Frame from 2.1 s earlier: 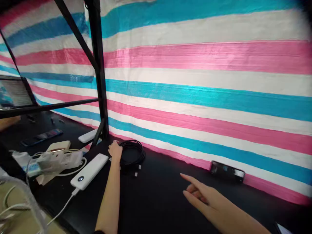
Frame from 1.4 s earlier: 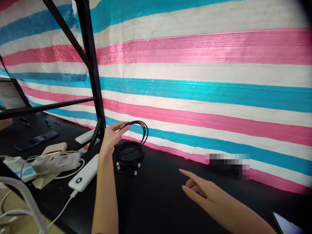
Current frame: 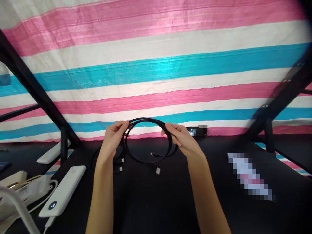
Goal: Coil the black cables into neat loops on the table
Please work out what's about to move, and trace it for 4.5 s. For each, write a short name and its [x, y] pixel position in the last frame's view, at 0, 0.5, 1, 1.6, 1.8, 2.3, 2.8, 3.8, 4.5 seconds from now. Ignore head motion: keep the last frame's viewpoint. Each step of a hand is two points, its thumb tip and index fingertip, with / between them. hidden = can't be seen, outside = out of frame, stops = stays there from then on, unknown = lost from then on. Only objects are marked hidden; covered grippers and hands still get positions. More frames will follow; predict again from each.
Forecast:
black HDMI cable: [149, 141] [167, 146] [157, 142] [177, 145] [186, 151] [160, 148] [151, 149] [163, 135] [167, 143]
left hand: [129, 121]/[131, 125] [161, 135]/[160, 118] [132, 128]/[136, 128] [127, 139]/[124, 139] [133, 177]/[148, 159] [142, 121]/[143, 131] [125, 116]/[129, 129] [125, 117]/[124, 133] [132, 130]/[120, 144]
right hand: [166, 122]/[161, 134] [165, 126]/[160, 127] [177, 118]/[174, 126] [251, 115]/[238, 115] [252, 116]/[240, 116] [179, 121]/[174, 130] [147, 142]/[153, 137] [171, 119]/[186, 123] [176, 119]/[180, 123]

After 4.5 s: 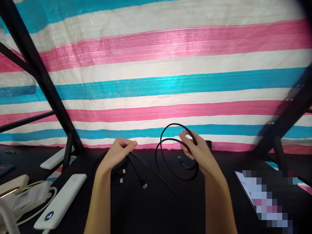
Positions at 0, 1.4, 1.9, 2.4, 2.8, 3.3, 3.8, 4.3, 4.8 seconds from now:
black HDMI cable: [171, 156] [133, 153] [137, 145] [142, 150] [145, 153] [163, 154] [177, 179] [176, 141] [167, 143]
left hand: [138, 141]/[124, 154] [60, 136]/[73, 151] [64, 136]/[75, 151] unknown
right hand: [179, 133]/[183, 136] [207, 139]/[196, 139] [244, 140]/[214, 124] [216, 127]/[206, 122] [183, 131]/[174, 119] [179, 137]/[170, 131] [178, 164]/[167, 149] [207, 129]/[203, 120] [183, 125]/[179, 119]

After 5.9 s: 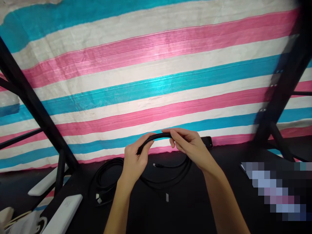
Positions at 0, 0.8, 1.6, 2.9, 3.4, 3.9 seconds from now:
black HDMI cable: [165, 159] [166, 168] [161, 155] [157, 148] [158, 153] [157, 160]
left hand: [151, 141]/[155, 135] [154, 151]/[171, 143] [150, 138]/[144, 145] [139, 131]/[135, 148] [135, 132]/[130, 152] [143, 138]/[137, 153]
right hand: [171, 131]/[161, 130] [163, 141]/[157, 133] [166, 131]/[164, 129] [168, 129]/[166, 119] [164, 132]/[161, 119] [164, 134]/[158, 127]

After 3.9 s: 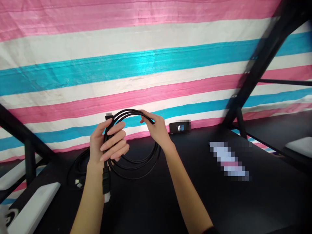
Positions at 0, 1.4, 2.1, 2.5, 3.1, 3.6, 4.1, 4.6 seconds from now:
black HDMI cable: [133, 143] [134, 133] [133, 135] [134, 144] [136, 157] [131, 134] [143, 141] [142, 140]
left hand: [115, 121]/[108, 136] [107, 113]/[107, 132] [109, 114]/[107, 140] [117, 119]/[111, 144] [133, 139]/[123, 154] [103, 116]/[96, 138] [118, 120]/[108, 142] [126, 125]/[109, 142]
right hand: [143, 117]/[137, 110] [149, 110]/[143, 104] [141, 114]/[140, 104] [134, 126]/[134, 111] [130, 133]/[130, 131] [149, 107]/[145, 99] [152, 115]/[147, 106] [148, 114]/[146, 111]

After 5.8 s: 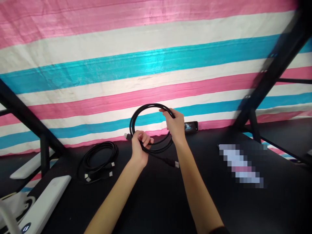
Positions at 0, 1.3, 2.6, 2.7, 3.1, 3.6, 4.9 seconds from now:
black HDMI cable: [152, 129] [152, 151] [155, 149] [153, 149] [151, 149] [152, 152] [152, 152]
black HDMI cable: [99, 159] [99, 159] [99, 159] [99, 159] [99, 159] [99, 159] [93, 160]
left hand: [144, 130]/[141, 141] [148, 151]/[140, 165] [153, 142]/[148, 143] [144, 141]/[139, 144] [143, 143]/[137, 146] [140, 148]/[140, 144] [114, 141]/[110, 142]
right hand: [165, 113]/[159, 111] [162, 143]/[162, 150] [158, 144]/[159, 138] [160, 144]/[163, 140] [159, 144]/[162, 143] [158, 144]/[158, 142] [158, 172]/[147, 155]

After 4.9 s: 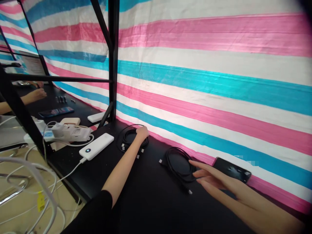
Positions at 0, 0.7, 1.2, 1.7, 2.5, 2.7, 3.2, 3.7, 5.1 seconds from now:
black HDMI cable: [132, 137] [132, 139] [133, 137] [154, 117] [206, 130] [209, 130] [209, 132] [230, 130] [205, 148]
left hand: [151, 134]/[147, 132] [149, 137]/[145, 139] [146, 134]/[144, 137] [148, 101]/[151, 107] [170, 103]/[175, 110] [145, 93]/[151, 97] [139, 88]/[142, 99] [172, 98]/[170, 111] [190, 119]/[180, 134]
right hand: [203, 186]/[191, 163] [206, 185]/[195, 169] [213, 190]/[200, 171] [197, 168]/[190, 153] [254, 140]/[230, 127] [290, 149]/[257, 137] [274, 145]/[249, 141] [269, 138]/[249, 130] [227, 149]/[216, 160]

